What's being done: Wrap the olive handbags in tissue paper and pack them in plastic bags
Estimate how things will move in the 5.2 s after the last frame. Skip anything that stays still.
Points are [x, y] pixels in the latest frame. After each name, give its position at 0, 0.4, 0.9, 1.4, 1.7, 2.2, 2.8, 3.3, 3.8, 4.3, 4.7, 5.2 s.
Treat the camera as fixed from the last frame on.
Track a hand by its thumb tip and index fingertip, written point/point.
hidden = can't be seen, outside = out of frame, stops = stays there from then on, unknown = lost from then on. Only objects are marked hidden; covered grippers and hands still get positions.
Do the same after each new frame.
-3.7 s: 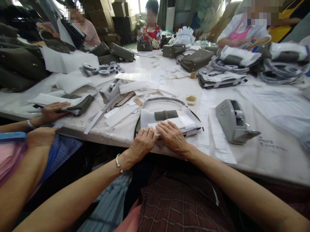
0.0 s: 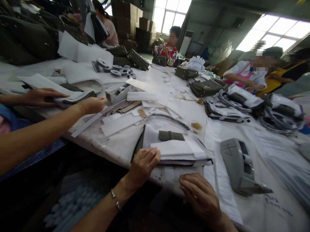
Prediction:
olive handbag with white wrapping: [172, 146] [171, 147] [173, 145] [177, 146] [182, 143] [184, 144] [181, 146] [177, 145] [176, 146] [179, 146] stops
white tissue paper strip: [170, 177] [173, 175] [165, 131] [165, 127] [171, 138] [173, 140] [169, 139] [166, 136] [162, 135] [160, 139] [160, 139] [160, 136]
left hand: [154, 158]/[161, 152] [160, 162]/[165, 155] [169, 159]/[174, 152] [169, 160]/[174, 153] [166, 157]/[173, 151] [168, 159]/[174, 152] [164, 157]/[171, 151] [164, 159]/[170, 153] [164, 158]/[170, 152] [164, 159]/[170, 152] [164, 158]/[171, 153] [163, 157]/[168, 152]
right hand: [185, 184]/[178, 179] [166, 127]/[166, 126] [162, 130]/[164, 129] [164, 126]/[163, 125] [171, 145]/[168, 144] [190, 175]/[188, 172] [157, 186]/[156, 190] [167, 129]/[166, 132] [168, 132]/[162, 128] [163, 138]/[156, 130] [164, 137]/[157, 129] [162, 138]/[162, 141]

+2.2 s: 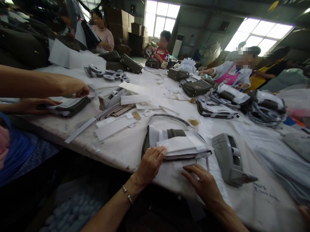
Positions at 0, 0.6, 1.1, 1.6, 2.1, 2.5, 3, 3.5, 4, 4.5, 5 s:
olive handbag with white wrapping: [176, 142] [174, 144] [170, 143] [169, 144] [171, 144] stops
white tissue paper strip: [164, 139] [160, 138] [160, 136] [157, 136] [154, 139] [154, 138] [154, 135] [159, 144] [159, 152] [159, 147] [159, 157]
left hand: [162, 157]/[168, 151] [159, 156]/[165, 149] [158, 157]/[164, 151] [158, 157]/[164, 151] [158, 157]/[164, 150] [157, 157]/[164, 151] [156, 156]/[162, 150] [154, 154]/[159, 149] [155, 154]/[160, 148] [148, 148]/[160, 144] [148, 150]/[160, 146]
right hand: [184, 171]/[182, 168] [151, 183]/[150, 187] [161, 129]/[160, 132] [162, 132]/[156, 128] [157, 138]/[150, 131] [158, 137]/[151, 130] [155, 138]/[156, 140] [162, 152]/[157, 149] [163, 156]/[157, 155] [140, 184]/[133, 176] [160, 181]/[155, 179]

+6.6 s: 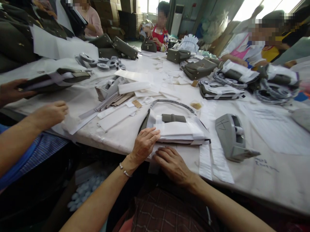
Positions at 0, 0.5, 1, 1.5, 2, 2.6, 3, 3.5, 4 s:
white tissue paper strip: [159, 135] [157, 145] [158, 140] [158, 127] stops
left hand: [157, 139]/[162, 137] [157, 139]/[162, 138] [156, 141]/[161, 137] [158, 132]/[157, 136] [157, 131]/[157, 136] [158, 130]/[160, 132] [165, 140]/[165, 133] [162, 139]/[166, 134] [161, 138]/[166, 134]
right hand: [161, 164]/[154, 160] [161, 165]/[158, 165] [161, 152]/[159, 152] [161, 127]/[160, 126] [161, 130]/[158, 130] [161, 131]/[156, 132] [160, 132]/[156, 128] [172, 117]/[166, 114] [254, 140]/[251, 142]

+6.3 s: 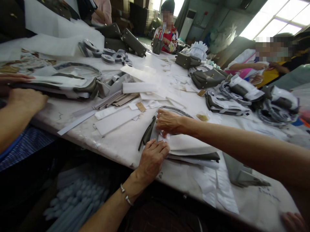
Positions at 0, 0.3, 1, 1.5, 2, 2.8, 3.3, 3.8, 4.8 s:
white tissue paper strip: hidden hidden [210, 142] [210, 142] [210, 142] [208, 146] [209, 148] [213, 155] [211, 153]
left hand: [166, 151]/[172, 148] [166, 152]/[172, 148] [166, 151]/[175, 147] [185, 154]/[192, 146] [196, 158]/[200, 153] [200, 160]/[201, 158] [199, 159]/[204, 148] [200, 159]/[205, 154] [200, 161]/[205, 155]
right hand: [163, 135]/[164, 130] [164, 121]/[164, 117] [198, 156]/[192, 146] [203, 155]/[199, 148] [222, 139]/[215, 139] [205, 143]/[209, 141] [206, 151]/[211, 151] [214, 162]/[219, 165] [206, 160]/[206, 151]

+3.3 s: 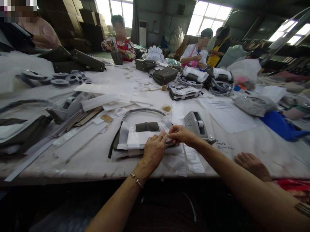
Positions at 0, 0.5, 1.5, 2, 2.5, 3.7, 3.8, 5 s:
white tissue paper strip: [166, 133] [170, 136] [171, 135] [173, 137] [168, 137] [166, 135] [165, 138] [164, 134]
left hand: [166, 144]/[167, 134] [166, 145]/[169, 138] [167, 146]/[170, 139] [167, 143]/[168, 141] [164, 146]/[166, 143] [168, 148]/[162, 150] stops
right hand: [166, 136]/[170, 134] [173, 141]/[178, 142] [173, 143]/[170, 136] [179, 143]/[179, 139] [171, 179]/[172, 181] [165, 133]/[165, 137] [166, 140]/[164, 143] [164, 135]/[166, 140]

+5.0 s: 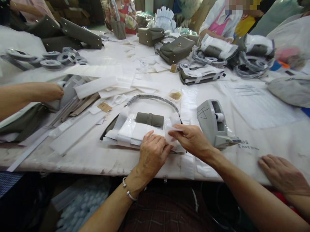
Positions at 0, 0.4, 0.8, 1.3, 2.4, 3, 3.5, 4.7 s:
left hand: [172, 144]/[167, 147] [169, 140]/[167, 145] [169, 141]/[171, 141] [182, 155]/[175, 140] [175, 148]/[174, 137] [175, 149]/[173, 137] [178, 150]/[173, 138] [180, 153]/[172, 135]
right hand: [170, 133]/[173, 139] [168, 129]/[170, 134] [169, 128]/[172, 132] [167, 125]/[171, 127] [236, 130]/[228, 135] [251, 143]/[244, 152] [218, 153]/[216, 154] [167, 104]/[167, 102]

